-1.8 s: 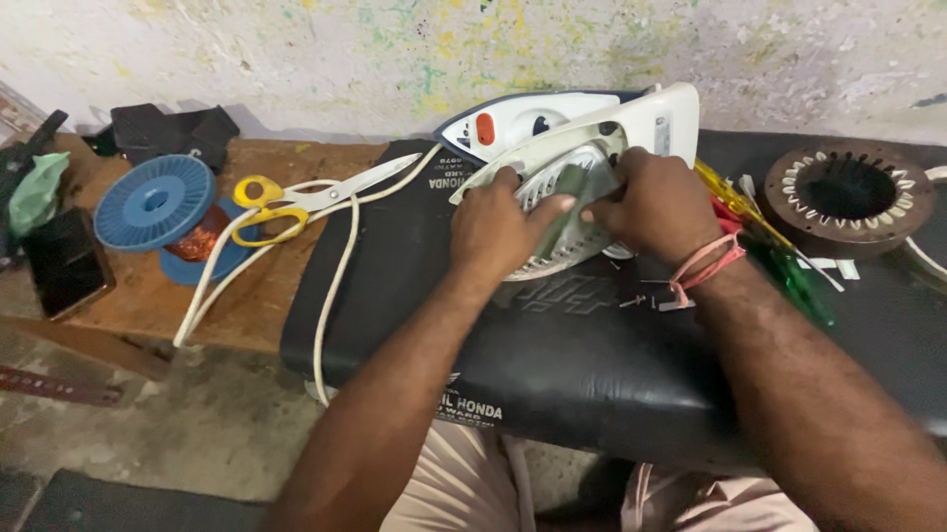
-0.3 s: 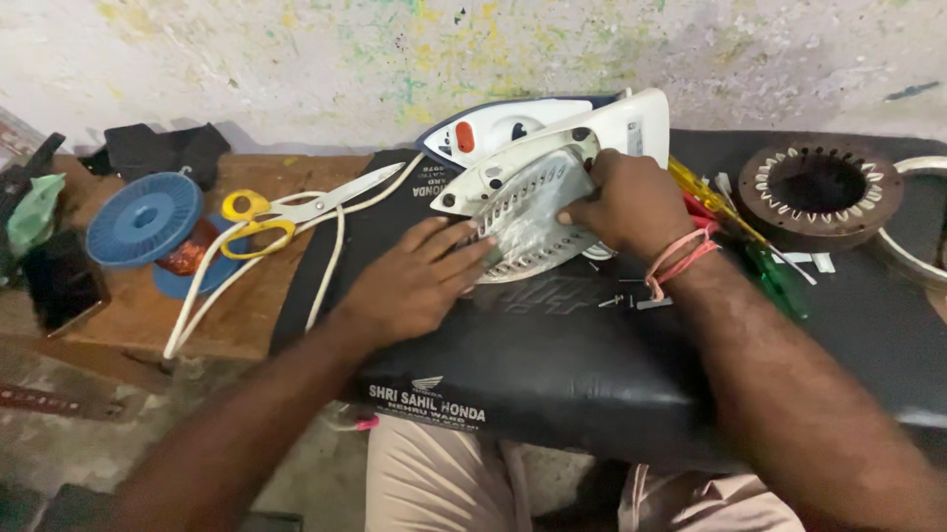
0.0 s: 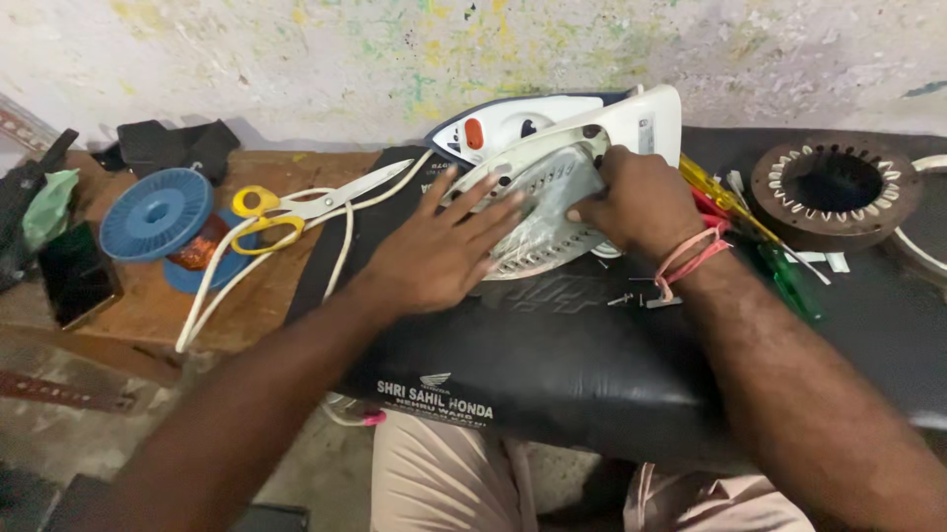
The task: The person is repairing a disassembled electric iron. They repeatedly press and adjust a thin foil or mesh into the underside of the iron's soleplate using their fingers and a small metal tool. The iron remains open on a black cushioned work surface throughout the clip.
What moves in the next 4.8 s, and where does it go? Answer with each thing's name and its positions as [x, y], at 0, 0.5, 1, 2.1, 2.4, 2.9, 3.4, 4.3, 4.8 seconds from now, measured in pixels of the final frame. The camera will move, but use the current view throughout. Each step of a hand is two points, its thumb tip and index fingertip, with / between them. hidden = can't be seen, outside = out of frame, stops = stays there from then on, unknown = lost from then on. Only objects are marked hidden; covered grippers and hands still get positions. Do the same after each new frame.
dark green sandpaper strip: hidden hidden hidden [579, 243] [591, 263] hidden hidden hidden hidden
left hand: [490, 266]/[516, 213] [496, 272]/[501, 213] [465, 271]/[464, 257] [474, 237]/[467, 224] [483, 233]/[475, 219] [493, 219]/[488, 218] stops
right hand: [574, 218]/[610, 184] [569, 214]/[603, 180] [571, 220]/[604, 191] [572, 167]/[560, 174] [542, 224]/[547, 191] [527, 262]/[527, 253] [513, 265]/[515, 250] [514, 269]/[514, 255] [491, 278]/[492, 261]

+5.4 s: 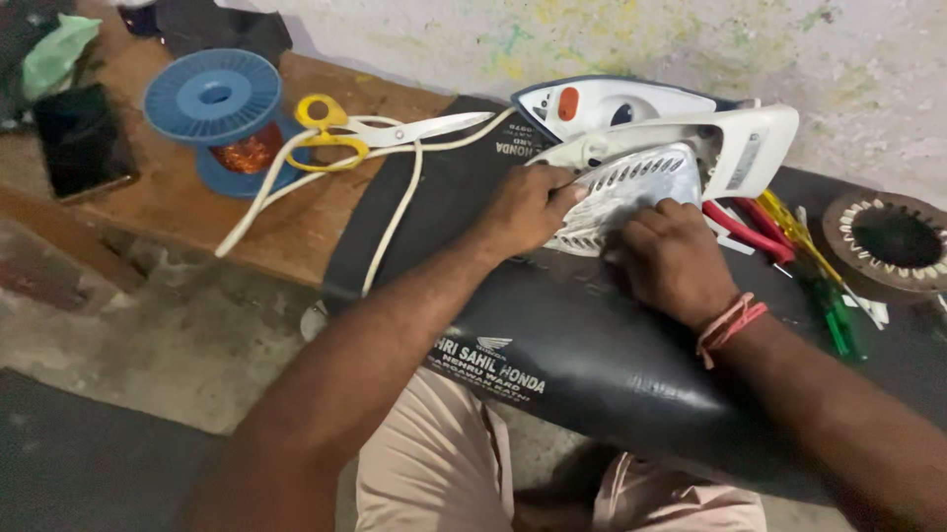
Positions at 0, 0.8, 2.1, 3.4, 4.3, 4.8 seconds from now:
right hand: [604, 250]/[602, 241] [583, 253]/[597, 240] [604, 244]/[620, 231] [597, 234]/[610, 227] [596, 237]/[610, 233] [689, 207]/[718, 208]

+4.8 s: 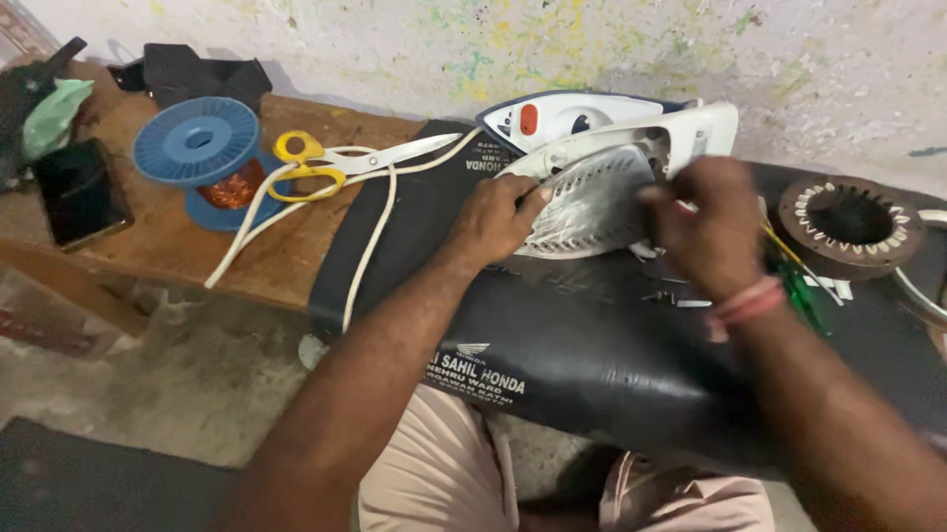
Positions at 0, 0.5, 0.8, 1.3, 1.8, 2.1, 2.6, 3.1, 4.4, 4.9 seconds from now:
silver slotted iron soleplate: [589, 204] [592, 197] [595, 201] [596, 196] [618, 194] stops
dark green sandpaper strip: [651, 216] [732, 258] stops
green-handled screwdriver: [800, 299] [800, 299] [796, 279] outside [752, 242] [651, 240] [639, 255] [694, 218] [673, 234] [697, 210]
metal screwdriver shaft: hidden hidden hidden [889, 283] [722, 261] [619, 248] [601, 250] [580, 178] [624, 213] [609, 209]
left hand: [551, 196]/[539, 193] [558, 203]/[539, 173] [553, 197]/[537, 181] [543, 184]/[539, 176] [689, 273]/[688, 235] [609, 253]/[607, 240] [610, 259]/[574, 249] [582, 185]/[591, 175] [651, 217]/[642, 218] [570, 203]/[575, 205]
right hand: [648, 195]/[675, 193] [673, 289]/[698, 275] [795, 296]/[841, 286] outside [817, 229]/[819, 215] [644, 261]/[654, 232] [631, 272]/[633, 230] [673, 232]/[690, 201] [661, 246]/[671, 222] [733, 202]/[740, 181]

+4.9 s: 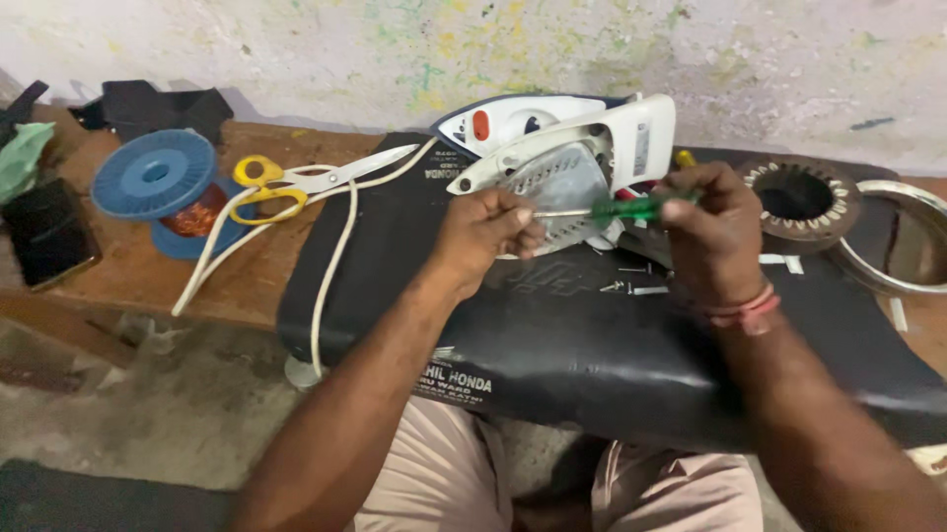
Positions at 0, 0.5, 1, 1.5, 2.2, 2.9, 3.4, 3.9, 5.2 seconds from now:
silver slotted iron soleplate: [555, 189] [521, 191] [506, 180] [500, 180] [504, 182] [510, 184] stops
green-handled screwdriver: [639, 208] [647, 127] [604, 167] [601, 208] [632, 181] [626, 177] [604, 171] [602, 186] [594, 182]
metal screwdriver shaft: [559, 214] [538, 218] [519, 222] [505, 233] [530, 218] [529, 219] hidden hidden [508, 232]
left hand: [525, 211]/[531, 212] [494, 202]/[482, 200] [486, 206]/[481, 195] [488, 207]/[480, 205] stops
right hand: [667, 200]/[673, 179] [572, 171]/[571, 172] [545, 210]/[547, 192] [540, 236]/[544, 223] [546, 220]/[552, 208] [550, 217]/[559, 205] [537, 221]/[537, 207] [539, 222]/[541, 210] [531, 232]/[536, 217]

